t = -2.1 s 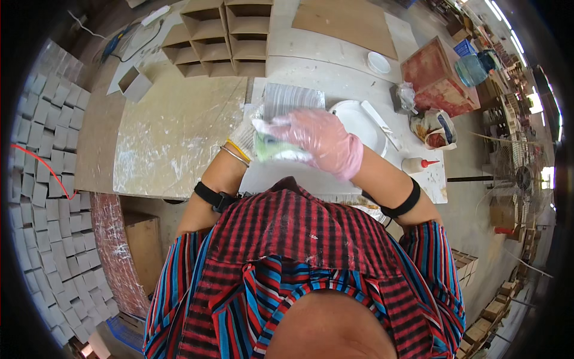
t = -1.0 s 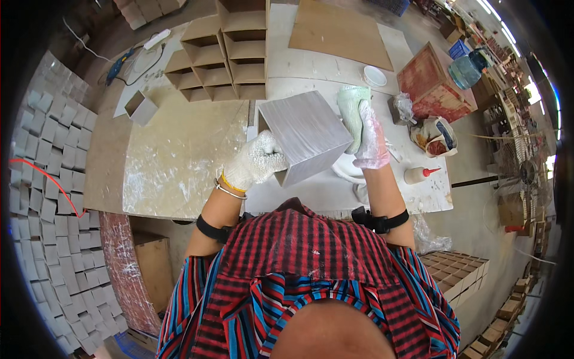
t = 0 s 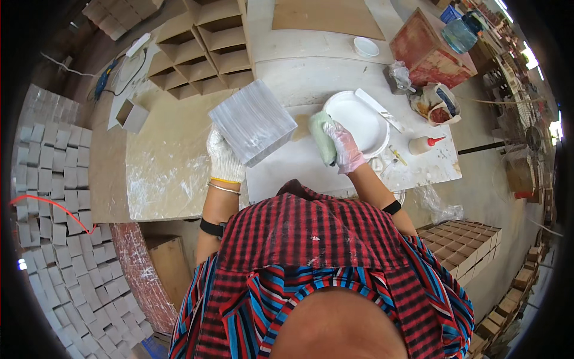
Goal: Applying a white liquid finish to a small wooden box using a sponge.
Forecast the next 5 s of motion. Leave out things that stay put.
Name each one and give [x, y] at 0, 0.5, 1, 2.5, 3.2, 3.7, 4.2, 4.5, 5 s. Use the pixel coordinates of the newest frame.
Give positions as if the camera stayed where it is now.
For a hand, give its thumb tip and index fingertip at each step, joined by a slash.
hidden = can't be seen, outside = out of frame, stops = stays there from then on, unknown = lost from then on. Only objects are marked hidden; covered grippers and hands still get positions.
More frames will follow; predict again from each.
small white-coated wooden box: [253, 123] [248, 126] [259, 131] [277, 129] [277, 129] [277, 129] [277, 129] [281, 133] [284, 135]
folded green sponge cloth: [323, 136] [324, 137] [331, 140] [317, 127] [314, 137] [320, 147] [338, 147] [343, 145] [339, 124]
left hand: [217, 118]/[233, 107] [212, 120]/[231, 108] [224, 118]/[241, 111] [309, 129]/[307, 120] [306, 131]/[308, 118] [309, 142]/[312, 118] [287, 122]/[283, 115] [287, 122]/[295, 126] [255, 120]/[270, 117]
right hand: [325, 123]/[320, 121] [333, 124]/[324, 120] [343, 125]/[326, 121] [316, 140]/[325, 116] [320, 130]/[318, 123] [330, 131]/[313, 131] [343, 131]/[324, 128] [349, 131]/[331, 127] [334, 122]/[331, 107]

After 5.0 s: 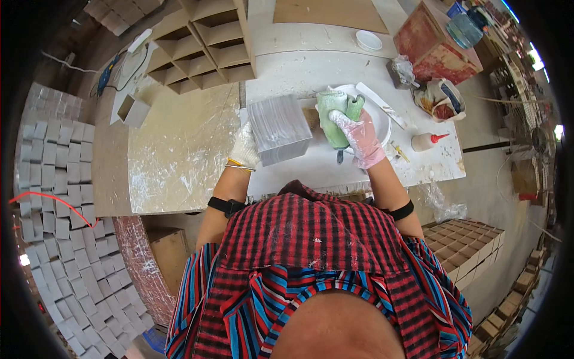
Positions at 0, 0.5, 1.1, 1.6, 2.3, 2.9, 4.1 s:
small white-coated wooden box: [279, 129] [275, 126] [285, 132] [284, 127] [274, 117] [272, 116] [271, 147]
folded green sponge cloth: [338, 118] [284, 123] [285, 55] [282, 65] [284, 157] [323, 77] [266, 123]
left hand: [253, 113]/[270, 110] [271, 112]/[282, 103] [271, 104]/[285, 102] [270, 103]/[286, 101] [263, 108]/[278, 107] [259, 107]/[277, 97] [276, 126]/[285, 116]
right hand: [332, 116]/[330, 101] [293, 121]/[266, 100] [285, 70]/[266, 46] [290, 76]/[265, 53] [290, 141]/[268, 118] [319, 62]/[312, 70] [270, 133]/[256, 114]

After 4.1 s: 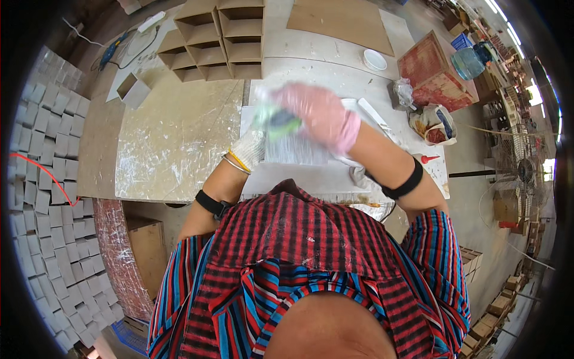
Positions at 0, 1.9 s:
right hand: [280, 131]/[268, 111] [291, 111]/[282, 88]

